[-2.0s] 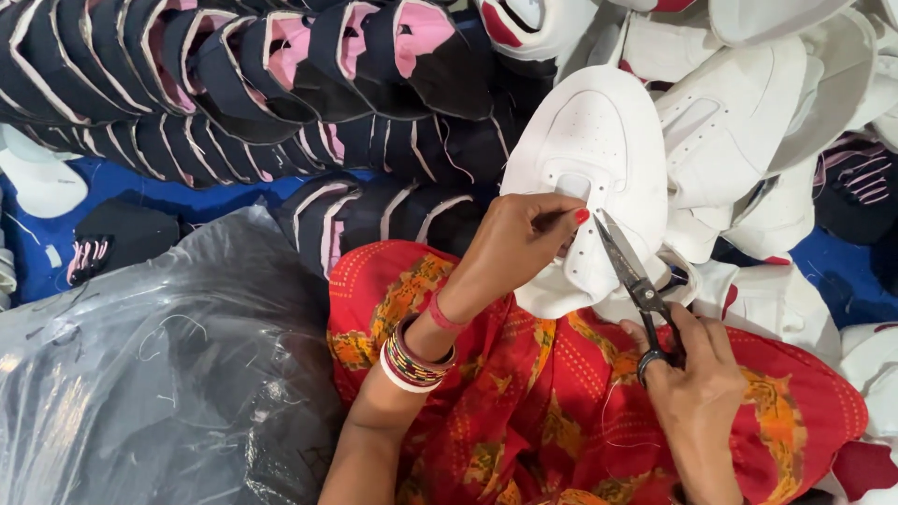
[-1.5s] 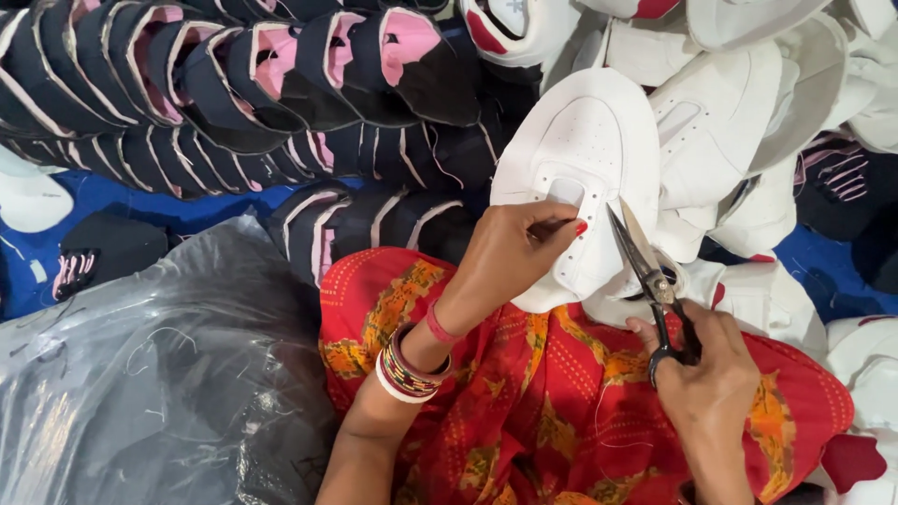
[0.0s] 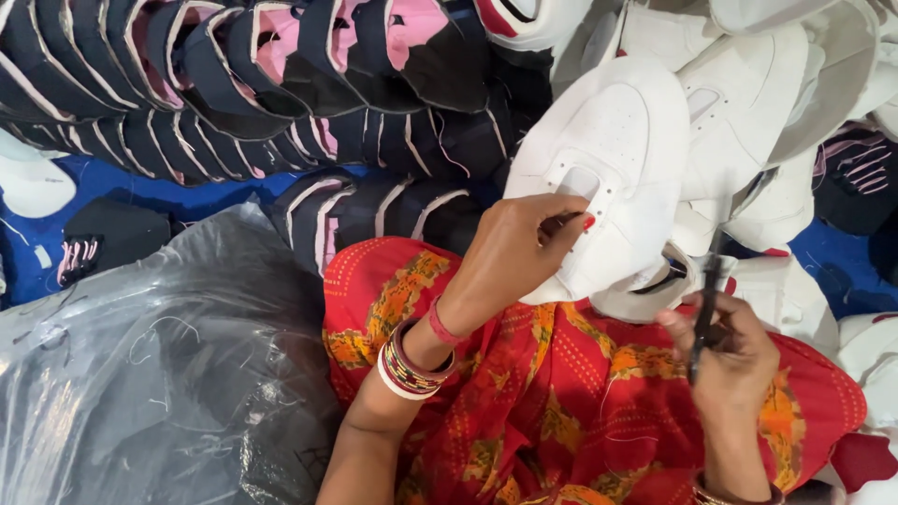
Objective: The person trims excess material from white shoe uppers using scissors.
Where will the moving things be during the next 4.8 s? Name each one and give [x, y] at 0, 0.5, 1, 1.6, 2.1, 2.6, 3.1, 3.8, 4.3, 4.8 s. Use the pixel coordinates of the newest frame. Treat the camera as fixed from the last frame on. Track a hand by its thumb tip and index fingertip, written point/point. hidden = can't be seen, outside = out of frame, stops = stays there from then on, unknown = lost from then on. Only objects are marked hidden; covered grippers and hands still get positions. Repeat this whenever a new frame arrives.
black-handled metal scissors: [713, 267] [661, 284] [671, 267] [702, 265] [864, 197] [784, 248] [660, 295] [673, 300] stops
white shoe upper with red heel: [603, 175] [590, 168] [596, 177] [643, 170] [674, 180] [626, 166] [648, 157] [661, 159] [666, 160] [672, 168]
left hand: [583, 223]/[584, 204] [583, 221]/[583, 204] [586, 230]/[590, 209] [585, 225]/[597, 204] [514, 207]/[591, 208] [548, 247]/[570, 222] [542, 265]/[574, 221] [544, 270]/[598, 197] [543, 275]/[608, 196] [548, 277]/[581, 239]
right hand: [661, 311]/[691, 299] [640, 318]/[686, 304] [660, 298]/[702, 285] [696, 292]/[667, 278] [732, 221]/[785, 205] [697, 266]/[755, 247] [655, 320]/[693, 295] [667, 324]/[706, 303] stops

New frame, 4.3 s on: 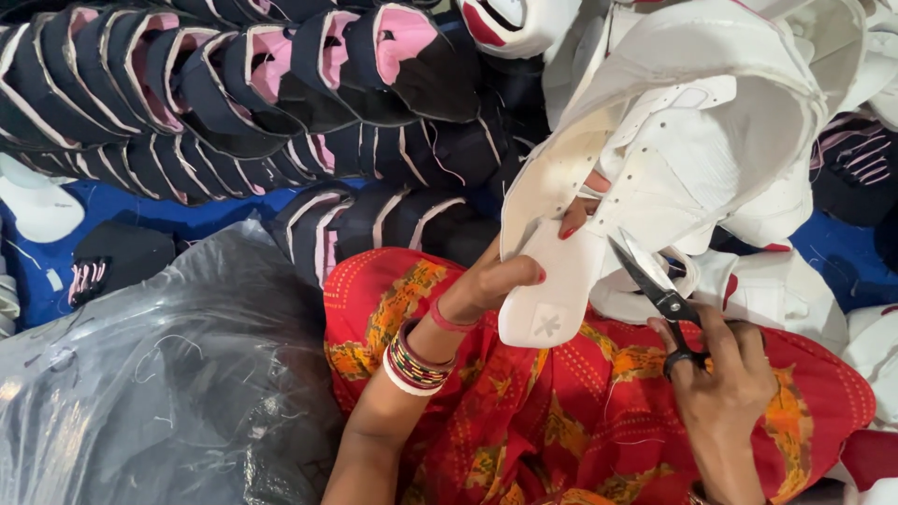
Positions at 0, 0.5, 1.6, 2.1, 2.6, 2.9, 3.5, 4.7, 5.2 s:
black-handled metal scissors: [671, 303] [671, 304] [667, 276] [669, 276] [699, 298] [748, 227] [881, 329] [864, 286] [786, 259]
white shoe upper with red heel: [648, 161] [655, 169] [673, 169] [674, 165] [649, 168] [647, 199] hidden hidden hidden
left hand: [530, 280]/[593, 199] [536, 282]/[569, 243] [545, 302]/[605, 209] [544, 303]/[604, 204] [560, 289]/[596, 193] [567, 247]/[606, 217] [556, 230]/[575, 211] [468, 169]/[525, 151] [545, 244]/[566, 214]
right hand: [665, 327]/[704, 306] [661, 324]/[701, 301] [632, 313]/[679, 287] [632, 311]/[681, 286] [645, 309]/[674, 297] [672, 264]/[694, 230] outside [734, 242]/[782, 247] [745, 267]/[762, 253]

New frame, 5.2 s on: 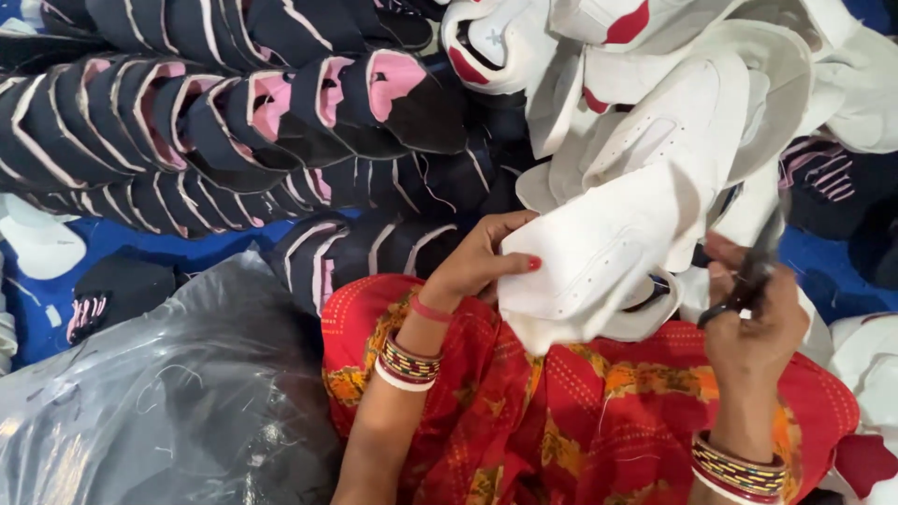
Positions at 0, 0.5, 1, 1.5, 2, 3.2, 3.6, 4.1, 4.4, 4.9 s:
black-handled metal scissors: [755, 267] [656, 264] [619, 281] [596, 300] [596, 301] [618, 294] [655, 302] [678, 267] [699, 261] [817, 298]
white shoe upper with red heel: [592, 255] [596, 213] [557, 218] [544, 197] [557, 205] [577, 217] [563, 214] [588, 244] [579, 224] [602, 277]
left hand: [534, 263]/[553, 234] [541, 265]/[552, 215] [540, 221]/[546, 206] [525, 210]/[527, 193] [541, 223]/[542, 209] [546, 231]/[552, 226] [496, 214]/[514, 210] [493, 213]/[518, 211] [479, 194]/[500, 194] [459, 186]/[518, 212]
right hand: [719, 275]/[733, 262] [591, 293]/[626, 268] [590, 309]/[617, 284] [603, 339]/[623, 312] [603, 338]/[620, 308] [633, 326]/[644, 300] [630, 337]/[659, 320] [664, 290]/[647, 285] [642, 306]/[657, 284] [748, 334]/[768, 285]

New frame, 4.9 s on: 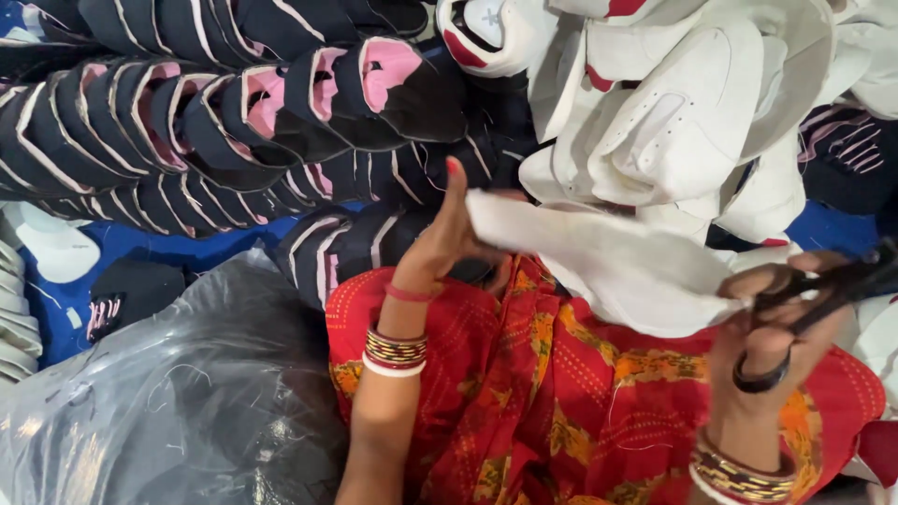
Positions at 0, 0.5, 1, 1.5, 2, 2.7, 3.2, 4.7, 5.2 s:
black-handled metal scissors: [842, 281] [838, 269] [672, 276] [625, 295] [633, 296] [605, 258] [627, 255] outside outside
white shoe upper with red heel: [610, 264] [614, 199] [601, 209] [611, 246] [612, 255] [598, 185] [613, 189] [790, 190] [725, 186]
left hand: [462, 176]/[523, 199] [509, 221]/[542, 218] [543, 261]/[570, 166] [525, 285]/[595, 199] [528, 289]/[596, 210] [536, 262]/[569, 148] [548, 262]/[584, 149] [840, 282]/[891, 252] [680, 142]/[693, 136]
right hand: [765, 321]/[787, 268] [723, 264]/[803, 257] [633, 305]/[691, 270] [647, 332]/[653, 284] [672, 334]/[662, 289] [623, 296]/[632, 257] [650, 300]/[646, 254] [878, 265]/outside [809, 236]/[844, 219]

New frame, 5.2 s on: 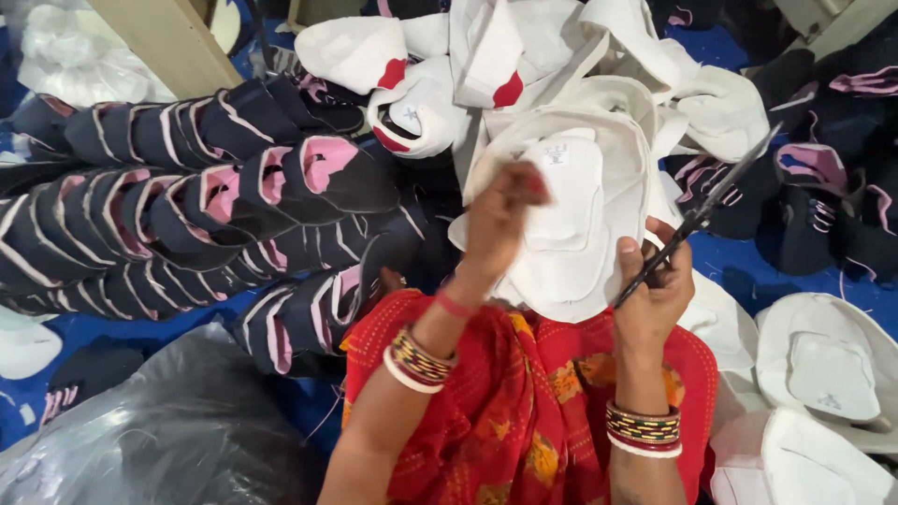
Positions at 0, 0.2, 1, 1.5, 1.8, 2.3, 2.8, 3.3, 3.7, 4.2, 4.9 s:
black-handled metal scissors: [699, 215] [728, 224] [584, 235] [460, 59] [488, 66] [646, 266] [652, 254] [640, 246] [610, 229] [580, 295] [588, 284]
white shoe upper with red heel: [568, 210] [596, 207] [785, 355] stops
white shoe upper with red heel: [491, 56] [491, 56] [491, 56] [473, 6] [512, 18] [552, 189] [513, 197] [518, 205] [497, 226] [501, 219] [508, 218]
white shoe upper: [492, 274] [492, 274] [492, 274] [492, 274] [492, 274] [470, 299] [419, 284] stops
left hand: [528, 182]/[535, 176] [442, 130]/[437, 111] [521, 256]/[521, 234] [503, 230]/[490, 214] [484, 210]/[473, 193] [505, 219]/[485, 164] [486, 201]/[486, 173] [480, 211]/[490, 186] [485, 221]/[486, 214] [509, 239]/[522, 233] [513, 243]/[528, 233]
right hand: [626, 236]/[648, 222] [671, 240]/[698, 229] [578, 264]/[588, 243] [479, 68]/[477, 52] [520, 98]/[514, 72] [612, 281]/[610, 272] [599, 282]/[615, 261] [595, 283]/[611, 259] [554, 268]/[580, 248] [577, 328]/[602, 301] [586, 321]/[612, 296]

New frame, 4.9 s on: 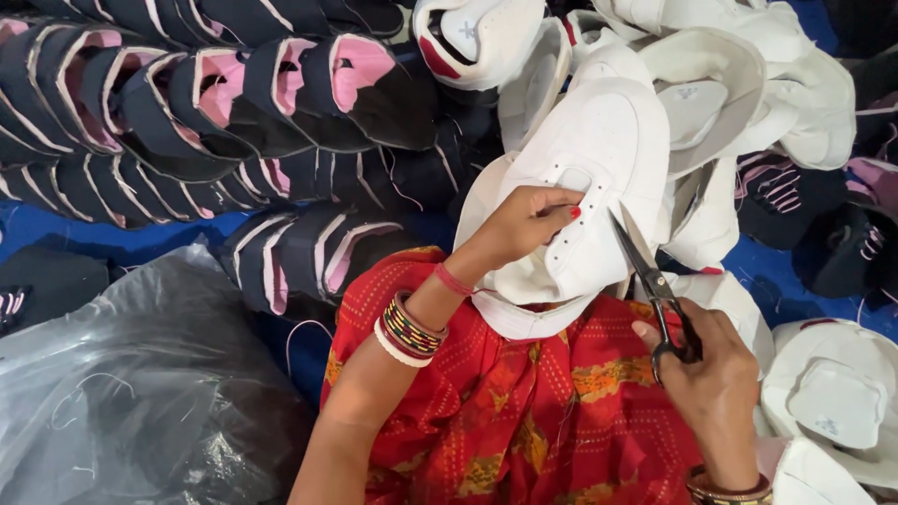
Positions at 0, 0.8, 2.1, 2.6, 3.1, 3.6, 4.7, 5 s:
black-handled metal scissors: [655, 283] [698, 262] [670, 275] [723, 267] [779, 177] [751, 229] [636, 280] [640, 279]
white shoe upper with red heel: [589, 189] [631, 158] [595, 184] [630, 165] [640, 156] [639, 171] [636, 188] [634, 188]
left hand: [573, 215]/[591, 206] [582, 215]/[600, 189] [596, 231]/[600, 196] [594, 227]/[607, 192] [516, 176]/[575, 170] [550, 234]/[560, 167] [544, 228]/[570, 148] [548, 233]/[567, 153]
right hand: [643, 325]/[680, 303] [686, 294]/[664, 282] [662, 319]/[699, 288] [702, 297]/[688, 287] [671, 221]/[713, 200] [674, 252]/[708, 239] [612, 311]/[649, 297] [609, 306]/[634, 292]

